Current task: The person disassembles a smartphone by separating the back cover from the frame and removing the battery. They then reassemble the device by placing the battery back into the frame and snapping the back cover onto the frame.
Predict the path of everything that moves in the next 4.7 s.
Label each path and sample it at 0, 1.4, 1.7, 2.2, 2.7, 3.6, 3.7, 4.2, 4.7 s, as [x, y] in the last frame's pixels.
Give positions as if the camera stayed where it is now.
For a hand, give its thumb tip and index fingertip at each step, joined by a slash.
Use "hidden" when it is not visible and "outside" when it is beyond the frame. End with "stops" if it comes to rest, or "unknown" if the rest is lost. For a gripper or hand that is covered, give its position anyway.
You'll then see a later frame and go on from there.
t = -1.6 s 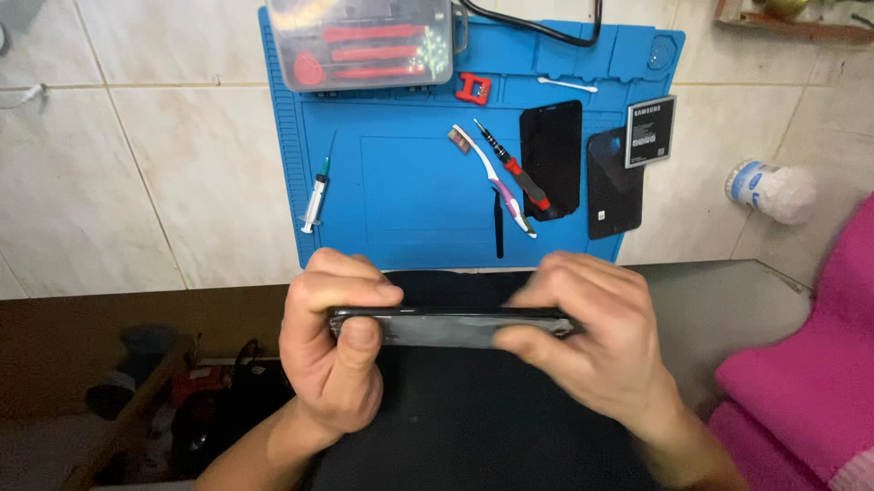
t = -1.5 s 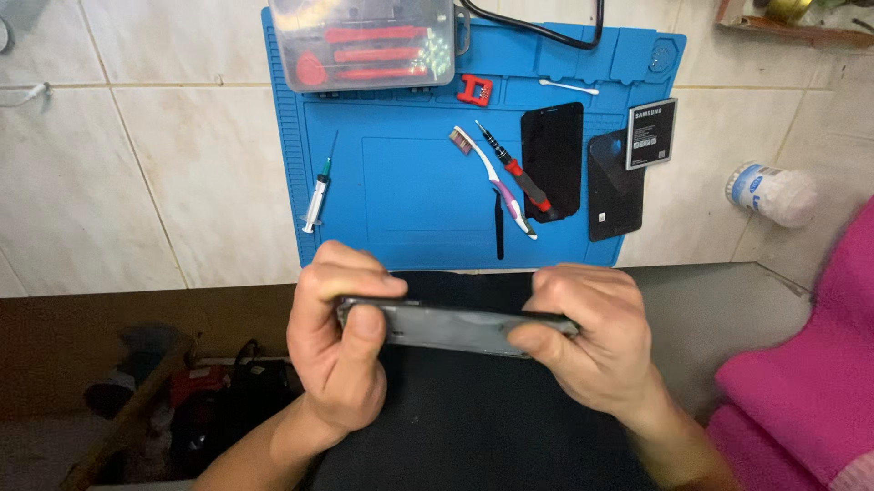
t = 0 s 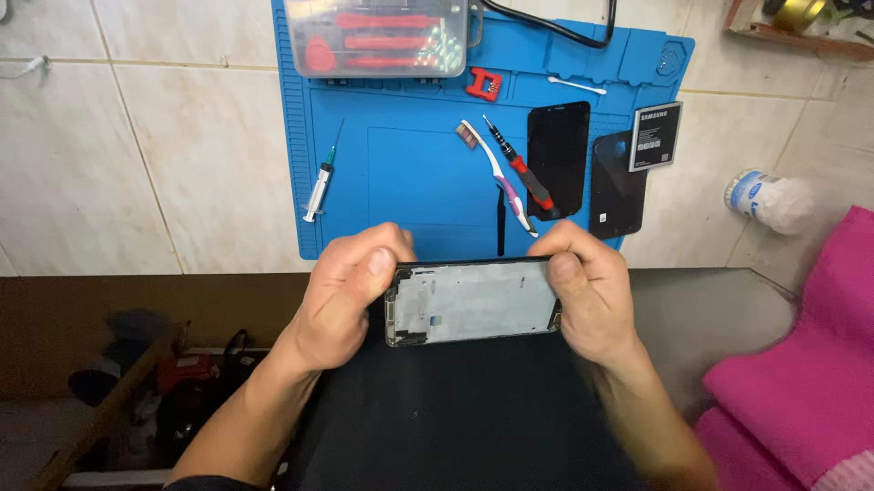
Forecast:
phone chassis with blue circuit board and grey metal plate: [472, 301] [472, 225] [463, 206] [456, 208] [462, 222] [461, 206] [464, 212] [466, 222] [466, 232]
black plastic phone frame: [472, 299] [472, 222] [463, 200] [456, 203] [462, 216] [462, 209] [465, 213] [468, 231] [470, 245]
left hand: [389, 251]/[404, 291] [452, 236]/[486, 166] [445, 210]/[461, 185] [456, 205]/[464, 184] [463, 221]/[465, 201] [456, 215]/[446, 219] [449, 213]/[448, 217] [439, 213]/[451, 217] [437, 215]/[452, 220]
right hand: [556, 249]/[529, 266] [451, 337]/[471, 296] [495, 221]/[520, 196] [477, 224]/[502, 206] [483, 205]/[520, 181] [489, 197]/[514, 196] [489, 199]/[528, 189] [495, 213]/[531, 223] [504, 226]/[537, 238]

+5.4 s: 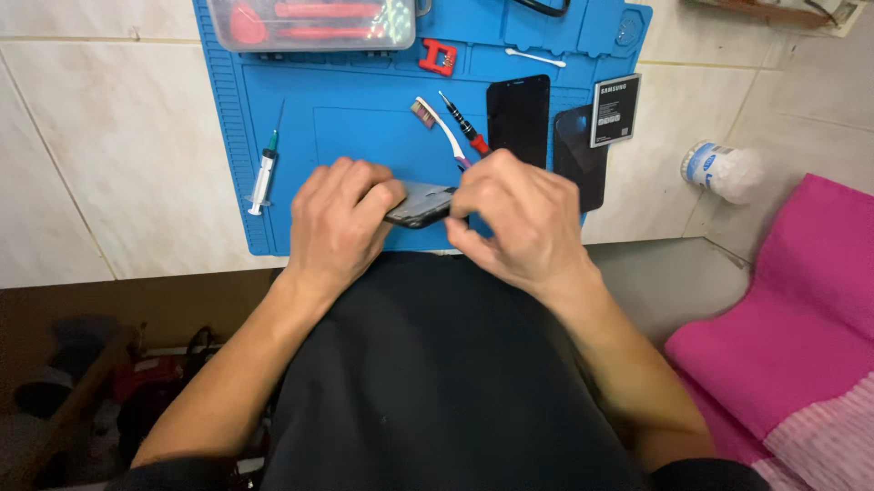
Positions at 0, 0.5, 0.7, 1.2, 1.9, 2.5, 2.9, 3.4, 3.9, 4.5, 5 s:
phone chassis with blue circuit board and grey metal plate: [417, 202] [429, 197] [433, 180] [433, 166] [403, 166] [334, 151] [235, 138] [357, 178] [408, 222] [420, 235] [429, 232]
black plastic phone frame: [419, 215] [432, 206] [435, 185] [440, 169] [414, 209] [447, 249] [442, 224] [423, 202] [395, 170] stops
left hand: [397, 186]/[397, 197] [389, 183]/[391, 208] [423, 197]/[417, 175] [437, 166]/[444, 156] [391, 162]/[399, 154] [328, 171]/[315, 132] [231, 171]/[206, 100] [277, 206]/[354, 153] [343, 246]/[407, 189] [360, 252]/[427, 206] [397, 235]/[454, 197]
right hand: [446, 204]/[458, 212] [443, 208]/[462, 199] [442, 185]/[472, 171] [448, 169]/[481, 151] [459, 196]/[469, 189] [507, 253]/[547, 265] [515, 228]/[542, 250] [432, 232]/[451, 190] [440, 286]/[505, 221] [451, 304]/[516, 260] [439, 331]/[499, 278]

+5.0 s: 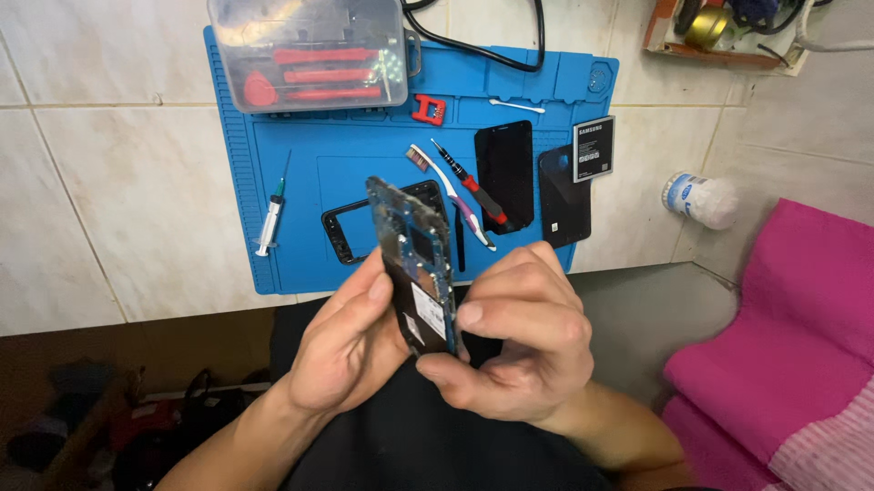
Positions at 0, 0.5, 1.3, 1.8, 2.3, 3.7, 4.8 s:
phone chassis with blue circuit board and grey metal plate: [417, 273] [420, 269] [425, 278] [424, 299] [438, 321] [446, 382] [436, 364]
left hand: [388, 276]/[440, 239] [396, 277]/[448, 237] [388, 290]/[433, 257] [418, 334]/[391, 249] [413, 324]/[409, 318] [437, 435]/[410, 342] [430, 365]/[415, 336]
right hand: [426, 363]/[478, 313] [423, 362]/[479, 309] [455, 311]/[505, 279] [435, 300]/[444, 290] [460, 312]/[461, 314] [467, 361]/[472, 328] [439, 347]/[446, 324]

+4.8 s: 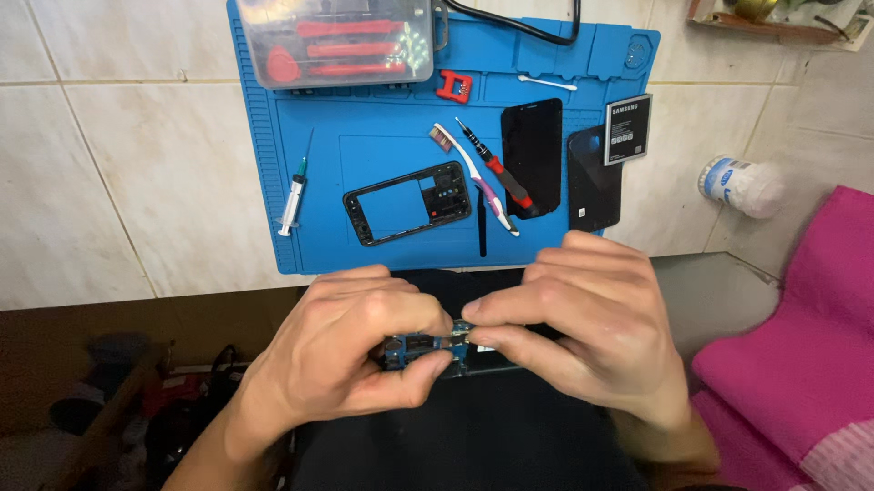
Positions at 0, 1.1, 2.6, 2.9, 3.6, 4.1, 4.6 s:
phone chassis with blue circuit board and grey metal plate: [462, 351] [562, 218] [593, 210] [591, 231] [571, 219] [543, 176] [552, 168]
black plastic phone frame: [407, 203] [411, 231] [465, 249] [465, 250] [460, 271] [439, 254] [460, 240]
left hand: [455, 351]/[440, 321] [404, 212]/[391, 209] [404, 249]/[380, 232] [409, 250]/[394, 215] [397, 288]/[377, 275] [421, 305]/[403, 200] [416, 260]/[393, 168]
right hand: [465, 334]/[473, 310] [616, 278]/[523, 179] [519, 304]/[487, 229] [538, 344]/[482, 244] [530, 309]/[476, 193] [519, 236]/[475, 151] [527, 211]/[489, 141]

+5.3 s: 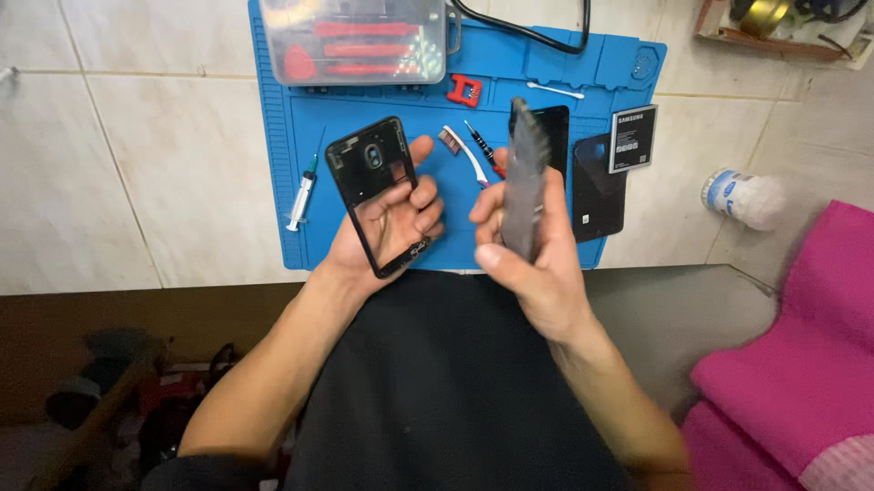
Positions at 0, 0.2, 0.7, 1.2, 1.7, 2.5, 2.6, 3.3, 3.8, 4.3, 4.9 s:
phone chassis with blue circuit board and grey metal plate: [526, 184] [488, 204] [499, 225] [500, 219] [520, 212] [574, 210] [577, 211] [549, 265] [540, 280] [555, 246] [547, 233]
black plastic phone frame: [378, 198] [380, 211] [388, 233] [390, 237] [386, 235] [419, 216] [422, 215] [422, 235] [431, 243] [422, 236] [394, 227]
left hand: [409, 186]/[428, 143] [410, 198]/[441, 164] [426, 222]/[450, 204] [427, 228]/[456, 206] [426, 221]/[459, 199] [383, 226]/[395, 200] [387, 231]/[399, 200] [412, 192]/[421, 213] [416, 203]/[436, 204] [428, 232]/[413, 229] [395, 236]/[408, 187]
right hand: [480, 248]/[501, 158] [449, 258]/[501, 173] [454, 277]/[510, 192] [452, 275]/[507, 187] [471, 280]/[509, 181] [562, 262]/[508, 169] [568, 263]/[509, 171] [569, 328]/[463, 248] [551, 350]/[449, 258] [554, 315]/[479, 211] [542, 303]/[478, 198]

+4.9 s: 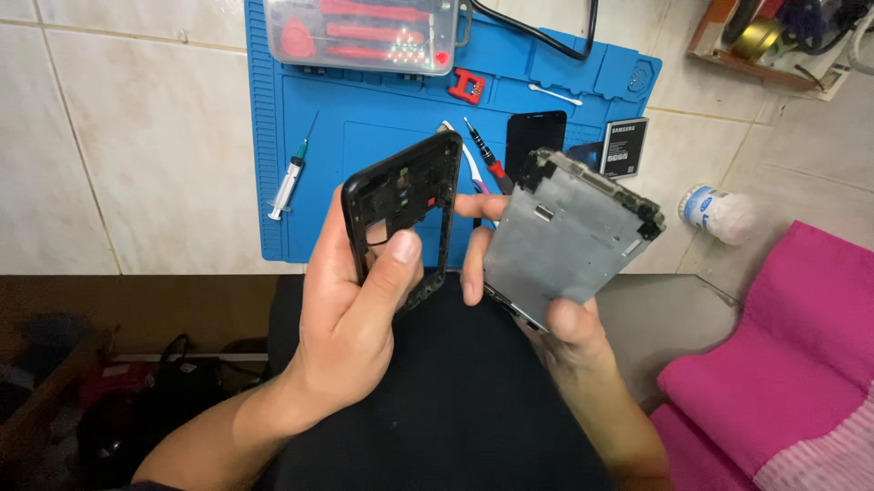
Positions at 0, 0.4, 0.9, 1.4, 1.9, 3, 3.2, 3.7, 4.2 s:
phone chassis with blue circuit board and grey metal plate: [565, 241] [559, 294] [472, 316] [483, 331] [478, 334] [485, 374] [487, 380] [527, 326] hidden
black plastic phone frame: [404, 225] [412, 229] [451, 239] [414, 244] [428, 251] [432, 281] [434, 293] [428, 262] [450, 222]
left hand: [407, 236]/[419, 183] [412, 245]/[427, 204] [438, 276]/[442, 205] [401, 255]/[389, 275] [421, 260]/[402, 228] [418, 276]/[417, 255] [415, 287]/[410, 263] [401, 215]/[408, 204] [364, 183]/[364, 190]
right hand: [560, 313]/[491, 199] [535, 212]/[513, 253] [465, 216]/[466, 212] [466, 241]/[483, 237] [446, 255]/[457, 256] [438, 291]/[450, 296] [432, 308]/[456, 281] [455, 258]/[466, 236] [567, 277]/[477, 261]

